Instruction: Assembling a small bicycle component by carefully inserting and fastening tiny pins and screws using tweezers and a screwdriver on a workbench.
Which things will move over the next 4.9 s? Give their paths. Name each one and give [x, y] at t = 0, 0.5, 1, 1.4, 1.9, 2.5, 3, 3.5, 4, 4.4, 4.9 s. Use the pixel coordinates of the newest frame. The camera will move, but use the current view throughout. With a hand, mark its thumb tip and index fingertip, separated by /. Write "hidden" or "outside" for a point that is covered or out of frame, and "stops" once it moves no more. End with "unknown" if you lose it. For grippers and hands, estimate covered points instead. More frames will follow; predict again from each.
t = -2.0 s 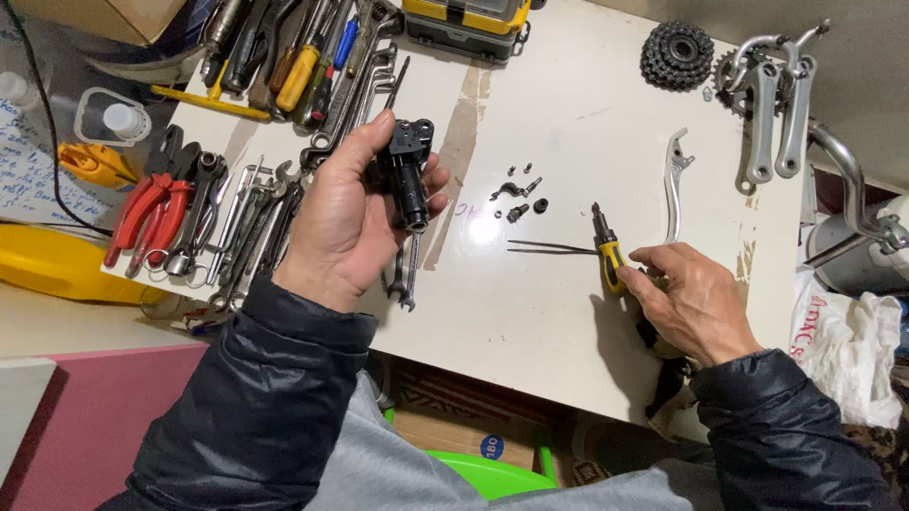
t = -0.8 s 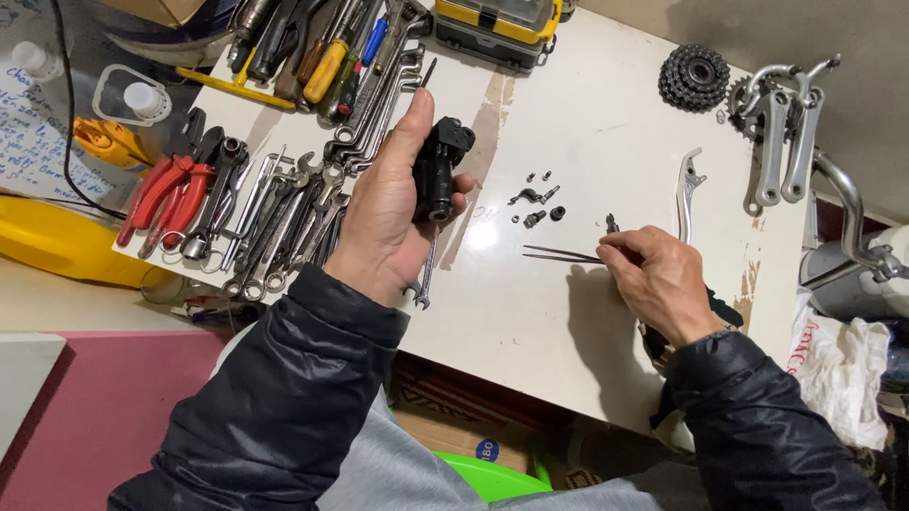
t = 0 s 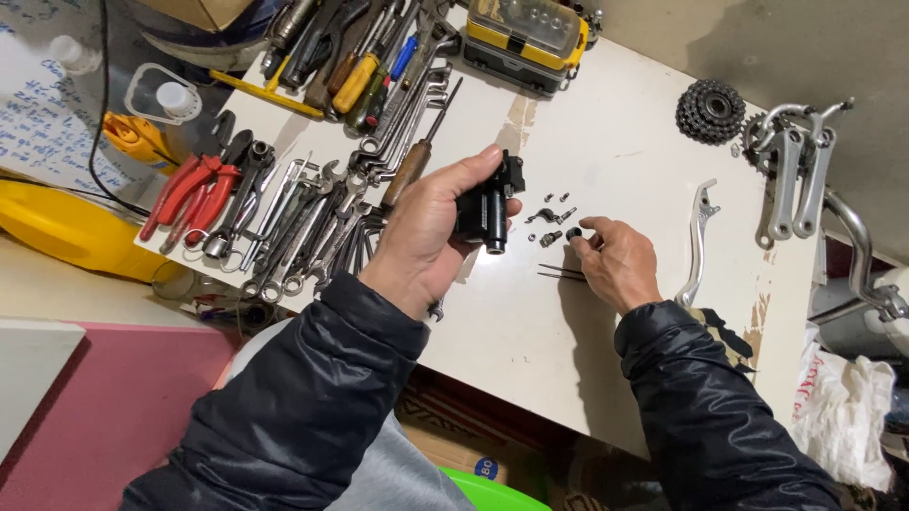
black brake master cylinder body: [490, 203] [502, 204] [507, 201] [491, 202] [486, 212] [551, 246] [555, 247] [563, 261] [568, 280] [569, 282] [575, 285]
black curved clamp bracket: [544, 214] [544, 214] [544, 214] [542, 214] [588, 220] [621, 274] [628, 264] [633, 261] [617, 265] [618, 270] [620, 274]
left hand: [501, 148]/[497, 169] [500, 152]/[508, 165] [503, 154]/[504, 160] [504, 154]/[506, 165] [501, 157]/[480, 157] [543, 188]/[561, 182] [548, 185]/[566, 200] [567, 189]/[593, 224] [580, 224]/[590, 257] [580, 232]/[590, 266] [593, 233]/[594, 270]
right hand: [578, 238]/[583, 223] [575, 237]/[578, 226] [567, 227]/[572, 219] [548, 216]/[551, 207] [595, 227]/[604, 231] [626, 285]/[636, 284] [630, 284]/[634, 249] [617, 281]/[645, 239] [599, 286]/[631, 245] [600, 287]/[625, 252] [603, 285]/[624, 259]

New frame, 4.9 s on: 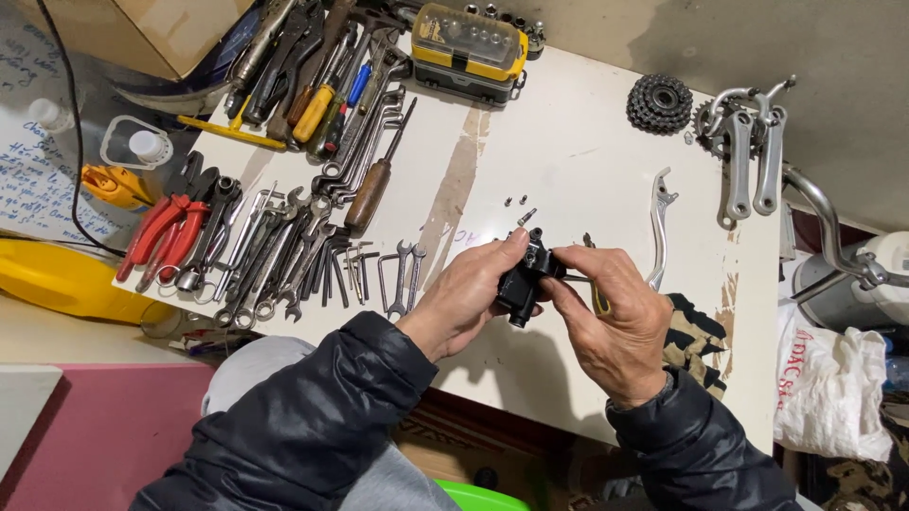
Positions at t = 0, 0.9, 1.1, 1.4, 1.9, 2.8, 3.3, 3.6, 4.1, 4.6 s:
black brake master cylinder body: [521, 281] [520, 263] [520, 263] [521, 261] [520, 263] [509, 259] [443, 249] [433, 247] stops
black curved clamp bracket: [550, 264] [545, 262] [546, 262] [548, 262] [545, 261] [536, 261] [466, 238] [456, 240] stops
left hand: [528, 229]/[541, 265] [555, 277]/[527, 256] [556, 279]/[529, 258] [559, 276]/[529, 255] [540, 271]/[512, 256] [545, 273]/[518, 258] [468, 249]/[446, 244] [463, 249]/[446, 244] [443, 249]/[429, 244] [455, 251]/[444, 244]
right hand: [546, 278]/[558, 250] [547, 280]/[560, 264] [548, 279]/[559, 265] [548, 278]/[560, 262] [546, 278]/[559, 265] [534, 286]/[550, 263] [558, 227]/[559, 217] [523, 240]/[522, 233] [553, 220]/[556, 211] [549, 213]/[550, 208]

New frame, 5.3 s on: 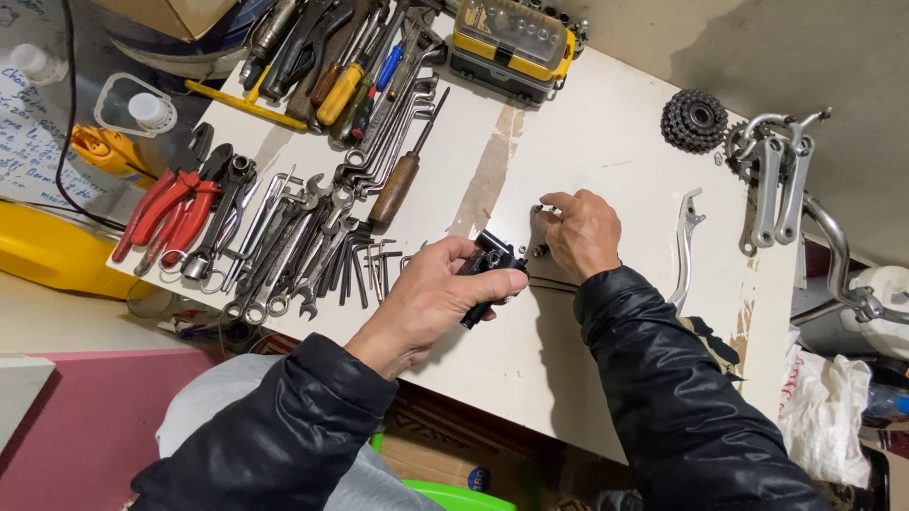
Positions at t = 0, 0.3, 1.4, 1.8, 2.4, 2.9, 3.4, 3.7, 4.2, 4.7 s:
black brake master cylinder body: [487, 264] [488, 265] [527, 279] [529, 284] [531, 285] [530, 285] [530, 282] [532, 282] [520, 270] [514, 269]
black curved clamp bracket: [514, 264] [515, 264] [549, 287] [543, 292] [545, 292] [543, 295] [541, 291] [546, 291] [544, 276] [537, 270]
small dark clamp bolt: [538, 207] [547, 209] [565, 286] [549, 287] [549, 287] [547, 286] [549, 288] [550, 289] [548, 272] [542, 273]
left hand: [523, 279]/[496, 264] [524, 280]/[495, 262] [565, 317]/[528, 274] [566, 321]/[526, 275] [562, 322]/[522, 285] [564, 320]/[519, 286] [560, 318]/[517, 286] [565, 318]/[518, 282] [547, 297]/[509, 276] [551, 299]/[511, 269]
right hand: [548, 217]/[544, 206] [548, 208]/[551, 204] [561, 291]/[565, 278] [564, 295]/[552, 293] [558, 291]/[556, 291] [552, 283]/[567, 304] [550, 279]/[568, 301] [563, 289]/[565, 295] [605, 234]/[606, 227] [545, 275]/[547, 249]

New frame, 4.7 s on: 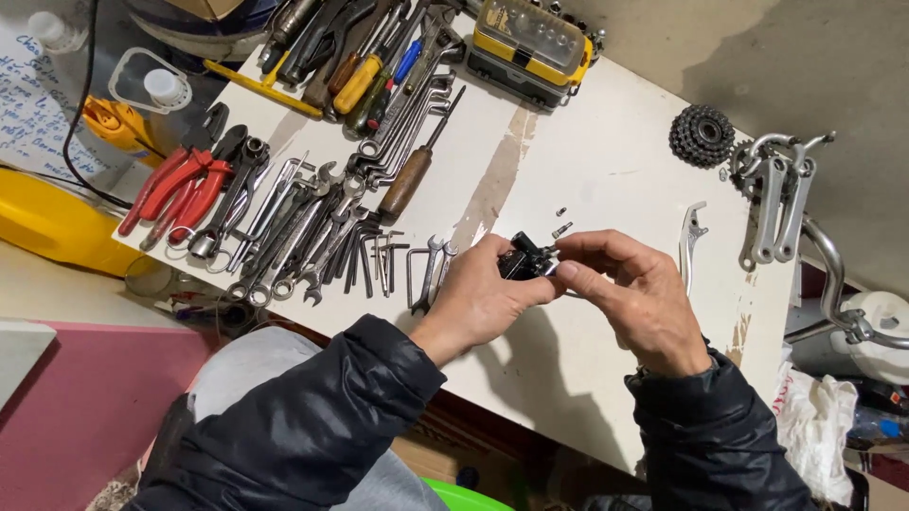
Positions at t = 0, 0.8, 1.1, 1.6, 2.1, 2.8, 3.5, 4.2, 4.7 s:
black brake master cylinder body: [521, 260] [429, 206] [435, 218] [476, 223] [540, 257] [572, 281] stops
black curved clamp bracket: [544, 263] [448, 185] [469, 202] [502, 228] [565, 268] [587, 293] stops
small dark clamp bolt: [551, 264] [471, 280] [450, 284] [513, 281] [609, 276] [606, 289] [603, 291] [595, 289] [595, 292]
left hand: [557, 290]/[518, 261] [459, 184]/[436, 195] [470, 202]/[444, 208] [504, 237]/[469, 217] [576, 288]/[537, 251] [601, 314]/[558, 275] [604, 314]/[562, 272] [595, 316]/[559, 276] [595, 322]/[557, 279]
right hand: [553, 267]/[556, 242] [490, 305]/[491, 286] [450, 296]/[451, 278] [485, 285]/[480, 277] [613, 288]/[620, 267] [612, 297]/[607, 303] [605, 296]/[608, 295] [597, 291]/[606, 299] [598, 298]/[604, 300]

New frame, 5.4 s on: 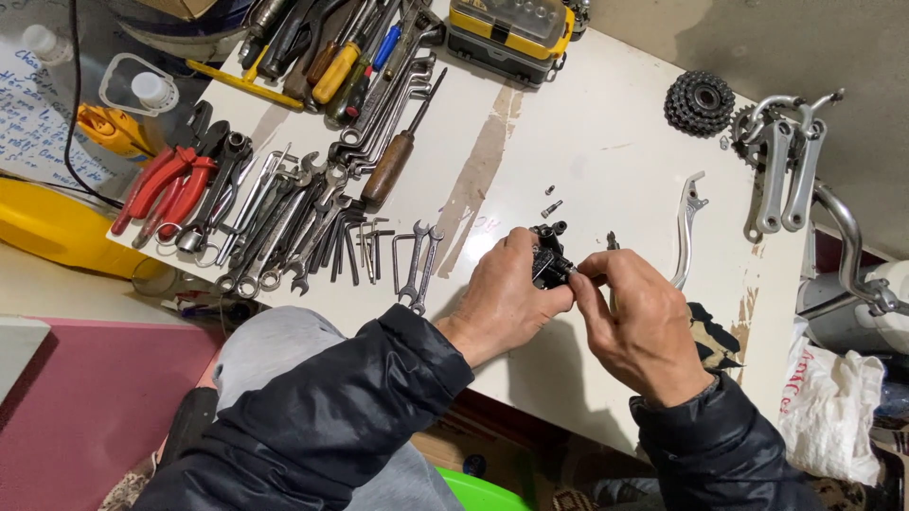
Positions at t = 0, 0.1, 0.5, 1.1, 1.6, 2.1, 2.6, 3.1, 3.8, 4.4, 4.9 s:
black brake master cylinder body: [547, 260] [546, 259] [547, 261] [546, 265] [526, 255] [491, 247] [470, 242] [480, 242] [520, 260] [559, 281] [560, 287]
black curved clamp bracket: [561, 271] [560, 270] [559, 273] [558, 276] [549, 261] [519, 231] [497, 218] [499, 217] [535, 235] [576, 264] [578, 262]
small dark clamp bolt: [550, 189] [550, 189] [550, 189] [550, 189] [550, 189] [550, 189] [543, 190] [540, 190] [588, 265] stops
left hand: [574, 292]/[535, 253] [575, 295]/[534, 254] [574, 293]/[535, 259] [567, 298]/[533, 261] [563, 279]/[524, 263] [520, 214]/[510, 225] [493, 206]/[481, 217] [494, 203]/[484, 211] [538, 244]/[500, 212] [584, 272]/[564, 224] [591, 267]/[575, 233]
right hand: [575, 279]/[583, 277] [574, 278]/[581, 276] [570, 281]/[578, 275] [572, 282]/[579, 280] [597, 250]/[590, 242] [562, 197]/[572, 183] [550, 195]/[552, 189] [546, 192]/[546, 186] [598, 273]/[594, 254] [604, 278]/[605, 265] [599, 273]/[585, 269]

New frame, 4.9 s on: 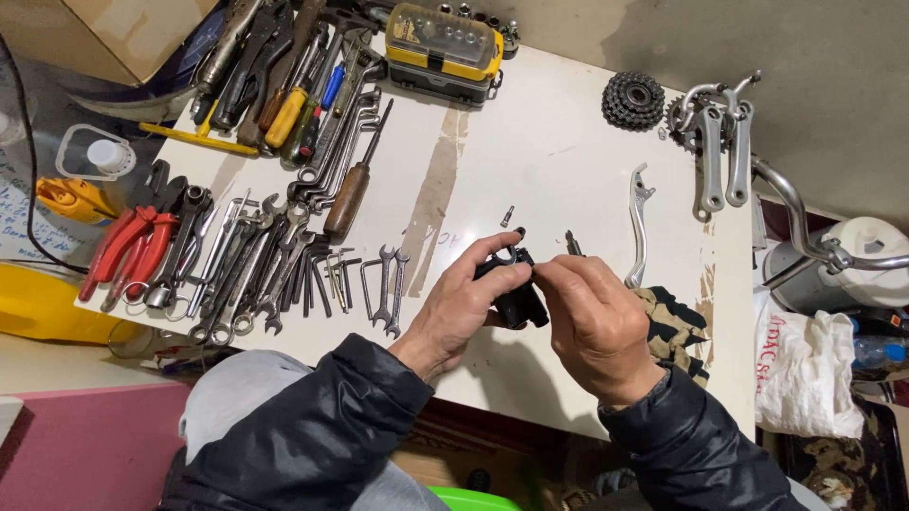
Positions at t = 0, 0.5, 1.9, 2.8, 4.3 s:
black brake master cylinder body: [513, 290] [509, 280] [505, 267] [505, 268] [484, 271]
black curved clamp bracket: [525, 264] [525, 272] [518, 285] [517, 286] [501, 291]
small dark clamp bolt: [533, 270] [534, 273] [531, 279] [531, 281] [496, 294]
left hand: [534, 267]/[522, 237] [532, 271]/[513, 233] [524, 300]/[510, 230] [523, 299]/[504, 234] [518, 307]/[490, 241]
right hand: [546, 272]/[532, 270] [538, 280]/[538, 272] [545, 271]/[537, 291] [544, 275]/[537, 307] [528, 285]/[520, 293]

